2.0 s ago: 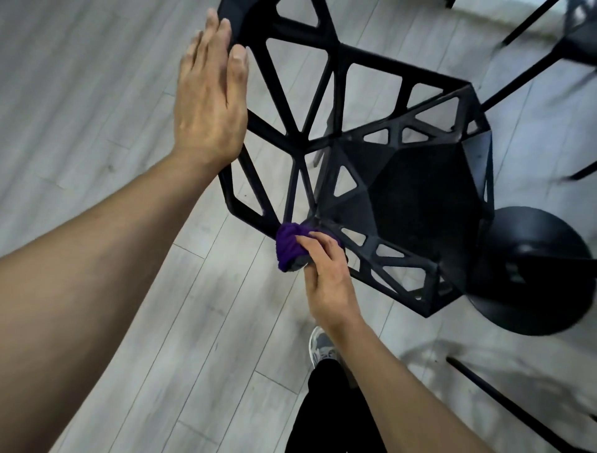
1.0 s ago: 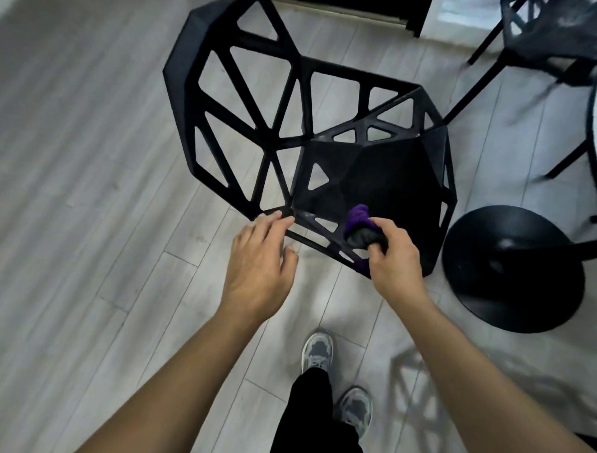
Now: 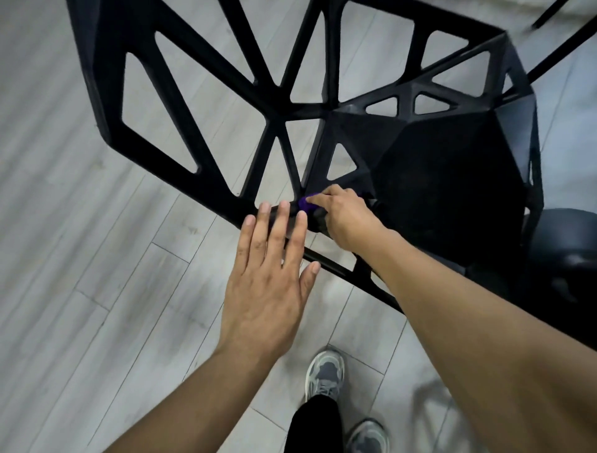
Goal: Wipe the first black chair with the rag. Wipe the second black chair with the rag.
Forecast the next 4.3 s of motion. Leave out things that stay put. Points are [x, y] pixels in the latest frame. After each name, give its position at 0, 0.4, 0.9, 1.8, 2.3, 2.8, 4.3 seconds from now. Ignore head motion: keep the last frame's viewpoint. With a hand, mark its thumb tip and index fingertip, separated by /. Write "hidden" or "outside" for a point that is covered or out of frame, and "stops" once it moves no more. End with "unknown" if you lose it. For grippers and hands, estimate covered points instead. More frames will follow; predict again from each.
purple and grey rag: [311, 207] [362, 240] hidden hidden hidden hidden hidden
left hand: [313, 258]/[296, 210] [323, 263]/[308, 213] unknown
right hand: [332, 220]/[311, 196] [391, 249]/[369, 222] unknown

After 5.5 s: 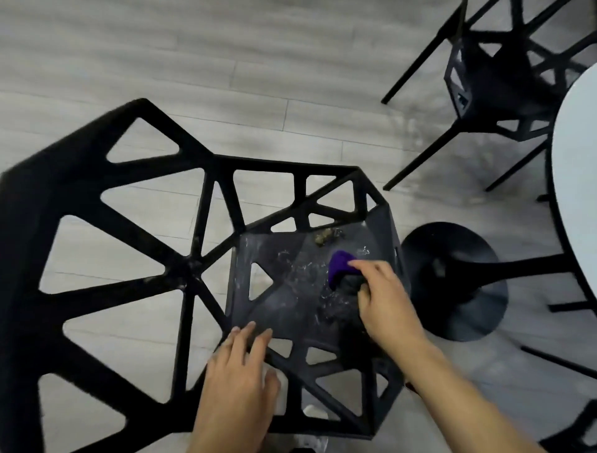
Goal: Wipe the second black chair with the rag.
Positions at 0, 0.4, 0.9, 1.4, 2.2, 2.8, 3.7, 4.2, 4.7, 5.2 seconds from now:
purple and grey rag: [344, 271] [328, 227] [312, 298] [320, 275] [320, 307] [354, 306] [318, 274] [322, 326] [367, 350] [339, 328]
left hand: [273, 393]/[274, 351] [290, 337]/[285, 304] [283, 345]/[284, 305] [285, 344]/[284, 306] [284, 344]/[284, 305] [306, 307]/[308, 279] [263, 338]/[267, 303] [260, 343]/[267, 302] [265, 342]/[265, 303] [267, 338]/[269, 303]
right hand: [364, 287]/[351, 261] [337, 243]/[329, 225] [329, 296]/[315, 279] [335, 284]/[324, 265] [331, 324]/[318, 300] [365, 326]/[356, 300] [325, 281]/[319, 263] [337, 343]/[321, 322] [384, 371]/[368, 347] [351, 347]/[336, 324]

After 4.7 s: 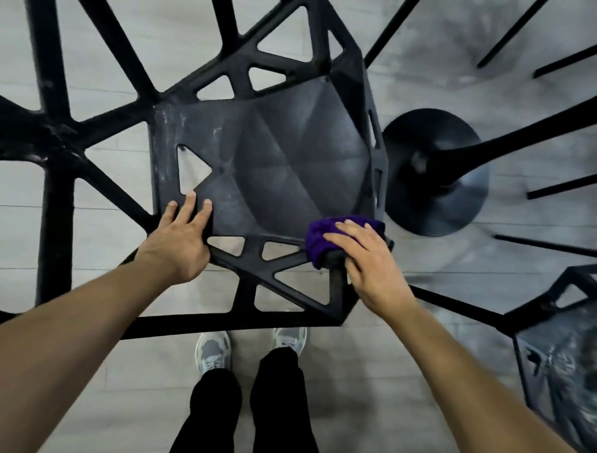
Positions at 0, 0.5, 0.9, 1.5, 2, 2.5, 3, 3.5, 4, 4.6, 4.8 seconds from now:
purple and grey rag: [332, 239] [297, 218] [268, 180] [176, 165] [165, 197] [160, 179] [233, 239] [23, 123] [29, 134] [64, 103] outside
left hand: [205, 244]/[202, 200] [207, 239]/[205, 197] [202, 245]/[187, 209] [159, 329]/[124, 293] [188, 295]/[151, 267] [176, 286]/[147, 271] [51, 280]/[39, 219] unknown
right hand: [353, 260]/[333, 235] [313, 239]/[293, 214] [281, 195]/[272, 170] [203, 174]/[176, 151] [193, 180]/[172, 157] [186, 201]/[166, 174] [252, 244]/[232, 223] [56, 163]/[33, 114] [47, 160]/[46, 120] [49, 127]/[49, 105] outside

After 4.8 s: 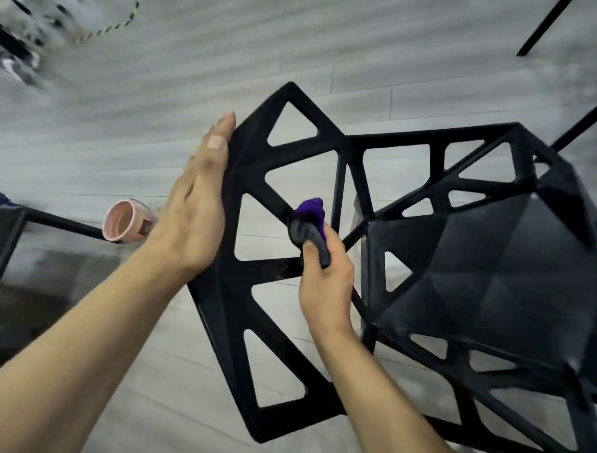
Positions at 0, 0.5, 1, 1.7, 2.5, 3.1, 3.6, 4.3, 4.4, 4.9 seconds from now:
purple and grey rag: [309, 227] [302, 219] [260, 245] [300, 264] [328, 377] [341, 276] [352, 200] [271, 159] [281, 152] [304, 101]
left hand: [216, 142]/[230, 118] [210, 132]/[219, 111] [213, 130]/[226, 117] [220, 135]/[229, 120] [252, 152]/[262, 147] [243, 146]/[234, 112] [241, 145]/[240, 109] [210, 136]/[209, 103] [212, 136]/[210, 104] [216, 137]/[209, 99]
right hand: [303, 240]/[308, 212] [310, 238]/[309, 207] [271, 267]/[256, 230] [306, 284]/[292, 253] [343, 403]/[336, 366] [343, 291]/[343, 270] [353, 213]/[356, 203] [282, 186]/[276, 150] [298, 166]/[298, 133] [309, 124]/[314, 91]

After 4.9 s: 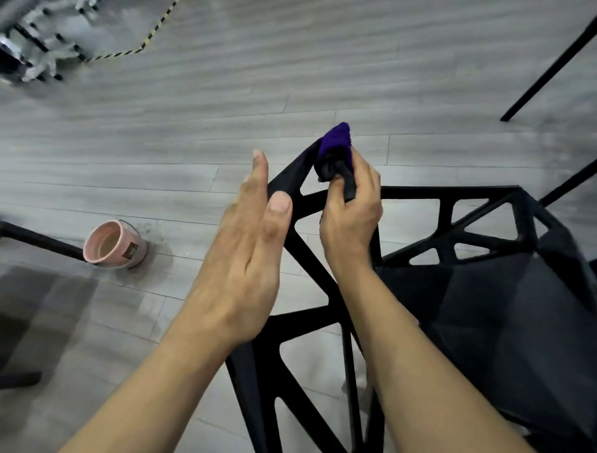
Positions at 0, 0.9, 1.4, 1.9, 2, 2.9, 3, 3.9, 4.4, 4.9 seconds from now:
purple and grey rag: [336, 157] [304, 214] [356, 329] [356, 239] [351, 289] [383, 306] [390, 343] [413, 352] [461, 328] [546, 320]
left hand: [275, 199]/[257, 154] [271, 197]/[267, 165] [305, 211]/[280, 168] [307, 215]/[280, 169] [307, 213]/[278, 172] [377, 317]/[365, 274] [376, 317]/[363, 274] [380, 313]/[360, 289] [381, 310]/[355, 294] [483, 355]/[471, 319]
right hand: [339, 179]/[346, 149] [315, 247]/[310, 212] [359, 348]/[358, 323] [357, 269]/[363, 245] [355, 310]/[355, 284] [393, 334]/[387, 313] [399, 373]/[390, 348] [444, 364]/[421, 343] [487, 339]/[460, 321] [573, 324]/[550, 298]

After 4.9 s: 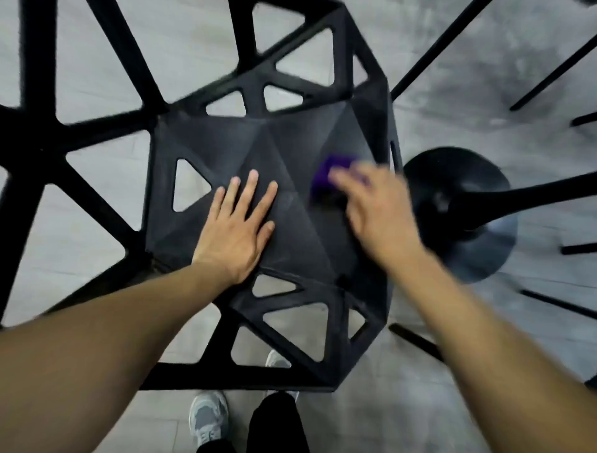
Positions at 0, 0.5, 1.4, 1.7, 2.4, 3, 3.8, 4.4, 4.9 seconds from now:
purple and grey rag: [336, 180] [326, 276] [199, 273] [270, 314] [329, 358] [390, 174] [284, 86] [306, 109] [322, 114]
left hand: [270, 221]/[269, 185] [245, 214]/[260, 177] [216, 209]/[255, 178] [253, 224]/[254, 187] [282, 237]/[252, 179] [303, 231]/[304, 189] stops
right hand: [357, 183]/[343, 155] [345, 294]/[323, 270] [224, 286]/[199, 267] [289, 331]/[271, 312] [338, 388]/[324, 348] [387, 186]/[396, 159] [304, 113]/[289, 93] [324, 129]/[314, 104] [334, 130]/[329, 104]

